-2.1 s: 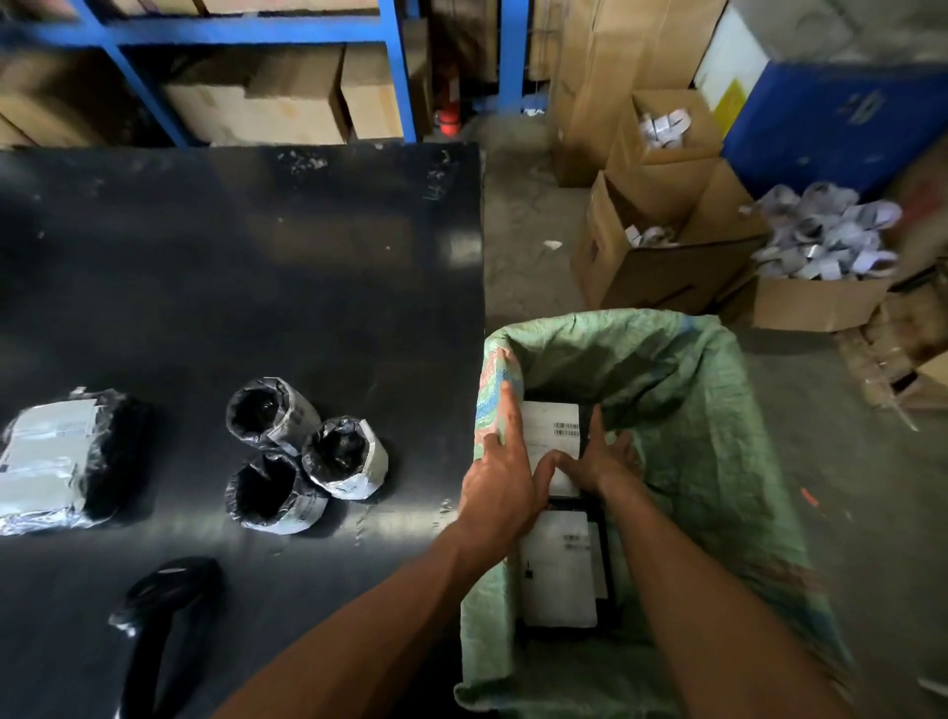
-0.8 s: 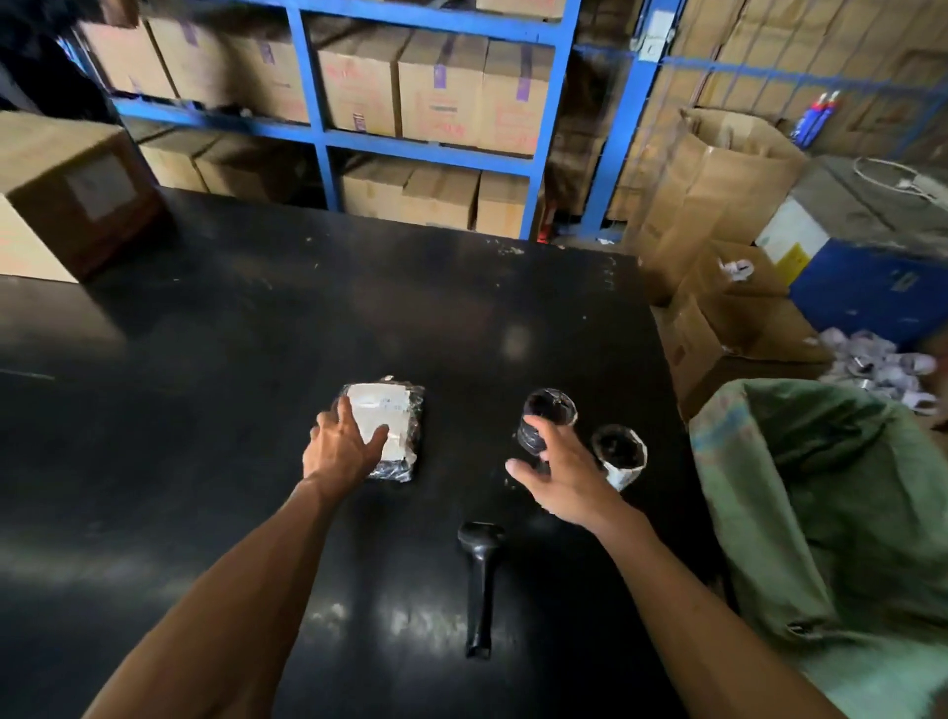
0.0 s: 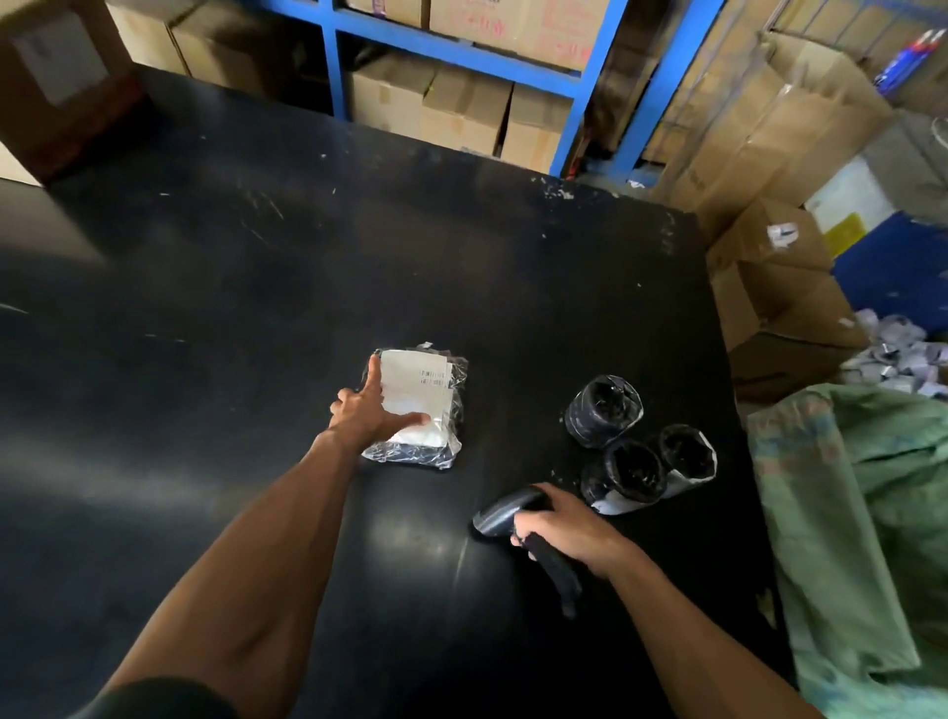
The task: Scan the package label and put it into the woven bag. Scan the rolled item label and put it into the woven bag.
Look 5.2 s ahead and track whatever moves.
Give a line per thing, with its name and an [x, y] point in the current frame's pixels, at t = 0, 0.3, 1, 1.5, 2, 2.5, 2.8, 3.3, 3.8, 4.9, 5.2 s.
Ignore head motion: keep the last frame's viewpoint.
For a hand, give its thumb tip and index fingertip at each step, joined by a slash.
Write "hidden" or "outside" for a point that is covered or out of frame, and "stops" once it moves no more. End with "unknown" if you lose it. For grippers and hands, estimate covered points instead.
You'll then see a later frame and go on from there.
flat black plastic package with white label: [416, 406] [421, 411] [448, 446] [451, 466] [473, 480] [696, 508] [944, 511] outside [837, 595] [946, 611] [946, 611]
black handheld barcode scanner: [533, 541] [542, 475] [556, 459] [576, 491] [566, 572] [565, 598] stops
left hand: [435, 417]/[375, 351] [429, 432]/[379, 345] [459, 470]/[420, 379] [463, 481]/[417, 396] [477, 498]/[433, 412] [647, 458]/[634, 411] [852, 441]/[819, 399] [923, 513]/[875, 459] [903, 512]/[864, 457] [803, 466]/[777, 399] [688, 491]/[689, 417]
right hand: [521, 529]/[509, 510] [523, 454]/[508, 452] [538, 402]/[543, 399] [542, 472]/[567, 433] [551, 570]/[581, 535] [688, 486]/[720, 427] [913, 502]/outside [922, 593]/[925, 537] [823, 584]/[839, 556] [905, 504]/[924, 466] [766, 545]/[748, 496]

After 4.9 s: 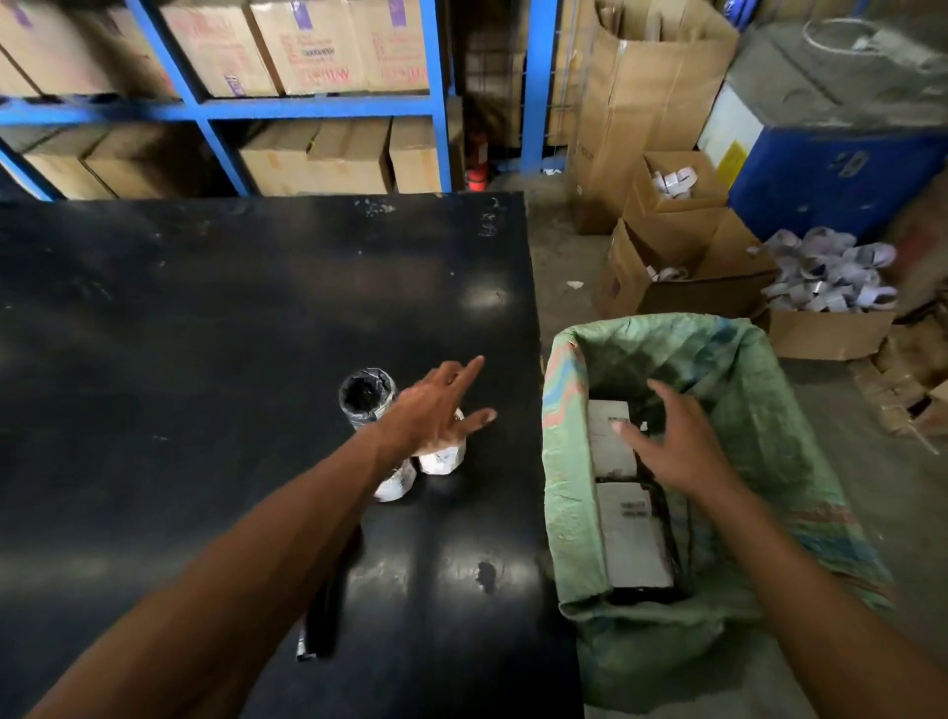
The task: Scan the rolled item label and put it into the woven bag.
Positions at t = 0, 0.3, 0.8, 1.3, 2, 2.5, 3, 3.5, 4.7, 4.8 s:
black handheld barcode scanner: [323, 605] [323, 605] [326, 573] [384, 540] [284, 500] [292, 503] [401, 564] [392, 561] stops
black wrapped roll with white label: [394, 480] [394, 480] [381, 473] [294, 438] [228, 479] [223, 484] [222, 493] [297, 465] [679, 424] [671, 429]
left hand: [492, 412]/[477, 353] [393, 461]/[405, 390] [374, 490]/[411, 430] [290, 458]/[311, 405] [224, 494]/[264, 440] [220, 496]/[260, 446] [237, 506]/[246, 446] [323, 488]/[300, 425] [624, 370]/[579, 341] [620, 369]/[578, 336]
right hand: [615, 425]/[648, 382] [430, 497]/[452, 453] [273, 572]/[341, 518] [350, 539]/[366, 487] [246, 513]/[254, 459] [241, 533]/[262, 466] [364, 556]/[413, 523] [348, 494]/[410, 480] [654, 439]/[700, 420] [644, 444]/[689, 428]

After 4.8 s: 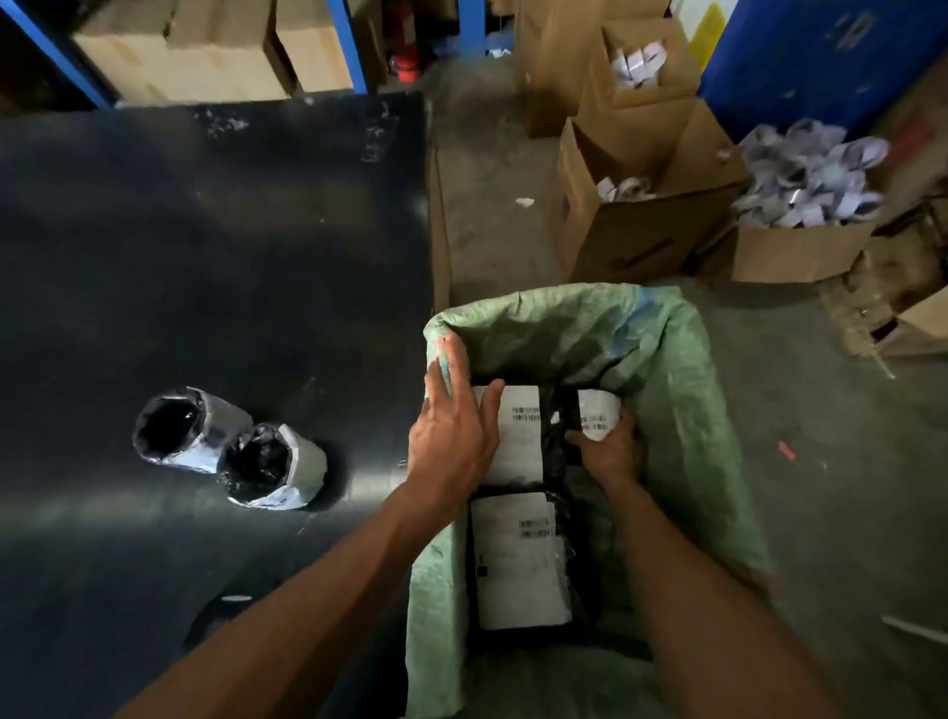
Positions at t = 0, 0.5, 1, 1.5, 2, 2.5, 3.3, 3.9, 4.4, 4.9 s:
black handheld barcode scanner: [222, 620] [222, 620] [222, 620] [222, 620] [240, 648] [191, 638] outside outside [280, 643] [288, 643]
black wrapped roll with white label: [190, 430] [190, 430] [190, 430] [190, 430] [194, 441] [123, 487] outside outside [22, 589] [88, 599]
left hand: [501, 381]/[448, 332] [500, 379]/[450, 328] [437, 397]/[404, 346] [199, 480]/[198, 372] [203, 474]/[218, 406] [86, 528]/[123, 443] [2, 597]/outside [4, 607]/outside [28, 640]/outside [110, 668]/[74, 548]
right hand: [561, 435]/[617, 409] [556, 424]/[598, 409] [574, 410]/[604, 392] [266, 515]/[297, 467] [139, 684]/[259, 591] [116, 657]/[138, 587] outside outside [201, 688]/[275, 621] [157, 617]/[253, 563]

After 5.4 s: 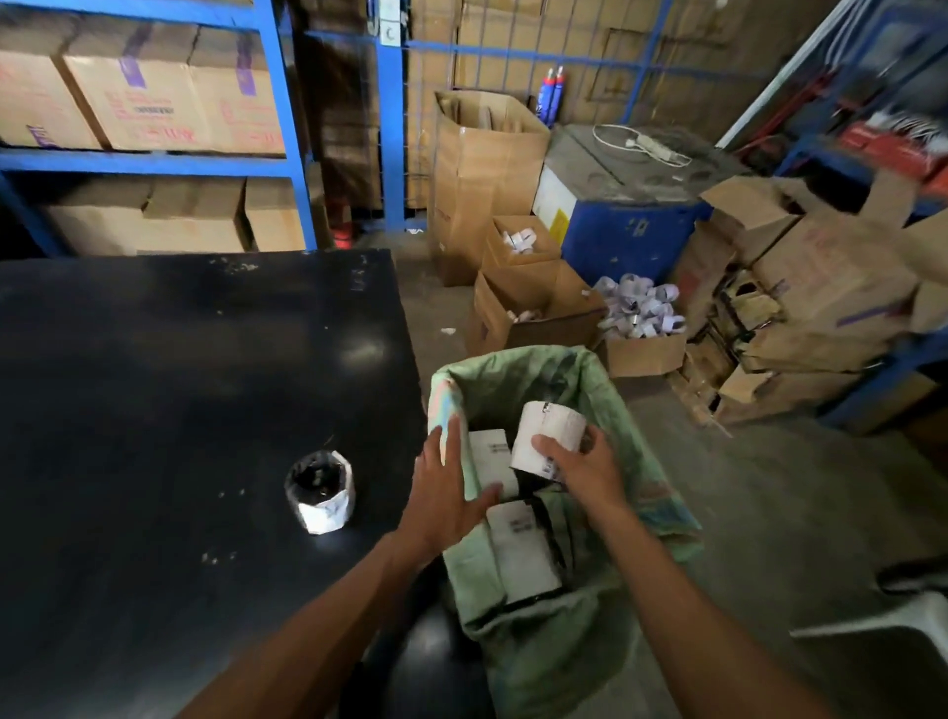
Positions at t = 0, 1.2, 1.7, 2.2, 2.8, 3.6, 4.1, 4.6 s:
black handheld barcode scanner: [343, 640] [343, 640] [343, 640] [343, 640] [353, 645] [284, 573] [263, 583] [278, 596]
black wrapped roll with white label: [548, 440] [542, 492] [551, 494] stops
black wrapped roll with white label: [321, 492] [321, 492] [321, 492] [321, 492] [327, 494] [179, 511] [163, 550] [160, 560]
left hand: [501, 481]/[449, 417] [508, 431]/[464, 402] [505, 435]/[459, 400] [370, 469]/[365, 412] [317, 525]/[359, 464] [194, 545]/[179, 487] [191, 576]/[165, 513] [193, 583]/[166, 520]
right hand: [530, 439]/[567, 429] [524, 505]/[553, 492] [541, 482]/[554, 482] [463, 440]/[476, 417] [304, 647]/[368, 585] [232, 539]/[255, 520] [191, 556]/[218, 528] [184, 601]/[234, 537]

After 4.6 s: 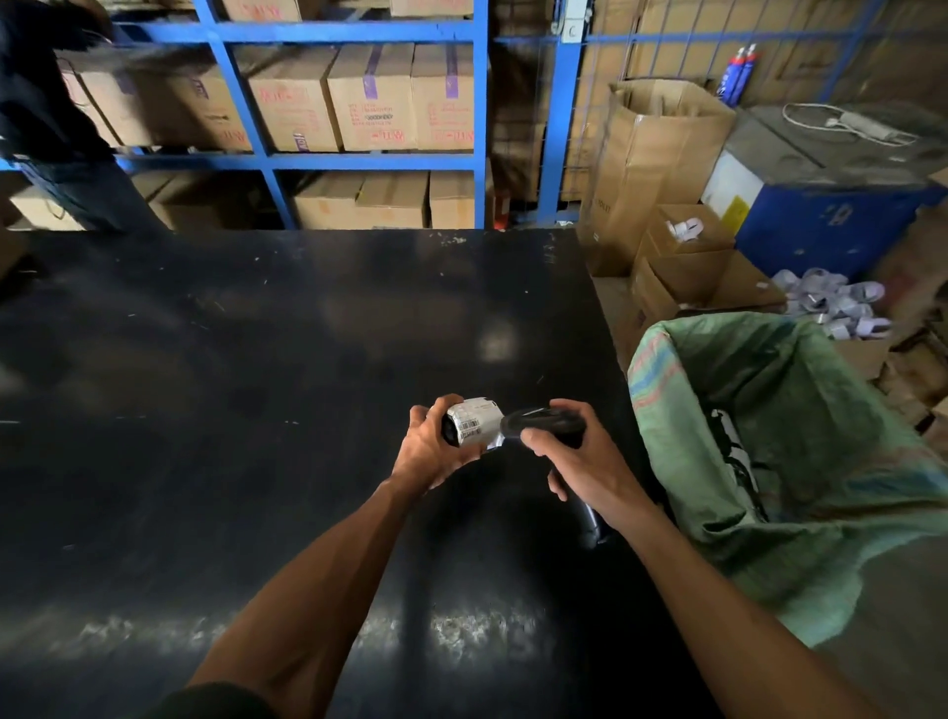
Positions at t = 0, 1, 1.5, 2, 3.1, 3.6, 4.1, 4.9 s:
black handheld barcode scanner: [564, 461] [577, 543] [577, 543] [577, 543] [577, 543] [577, 543] [582, 549] [626, 468]
black wrapped roll with white label: [472, 424] [542, 437] [768, 369] [782, 513] [783, 503] [819, 496] hidden hidden
left hand: [484, 449]/[464, 402] [555, 464]/[530, 415] [727, 428]/[679, 342] [709, 392]/[670, 349] [724, 391]/[677, 356] [539, 488]/[504, 468] [523, 529]/[489, 500] [526, 532]/[490, 503]
right hand: [525, 438]/[542, 408] [579, 461]/[606, 449] [752, 367]/[784, 370] [769, 511]/[785, 502] [749, 455]/[762, 447] [657, 398]/[673, 366] [569, 541]/[588, 497] [618, 454]/[631, 421]

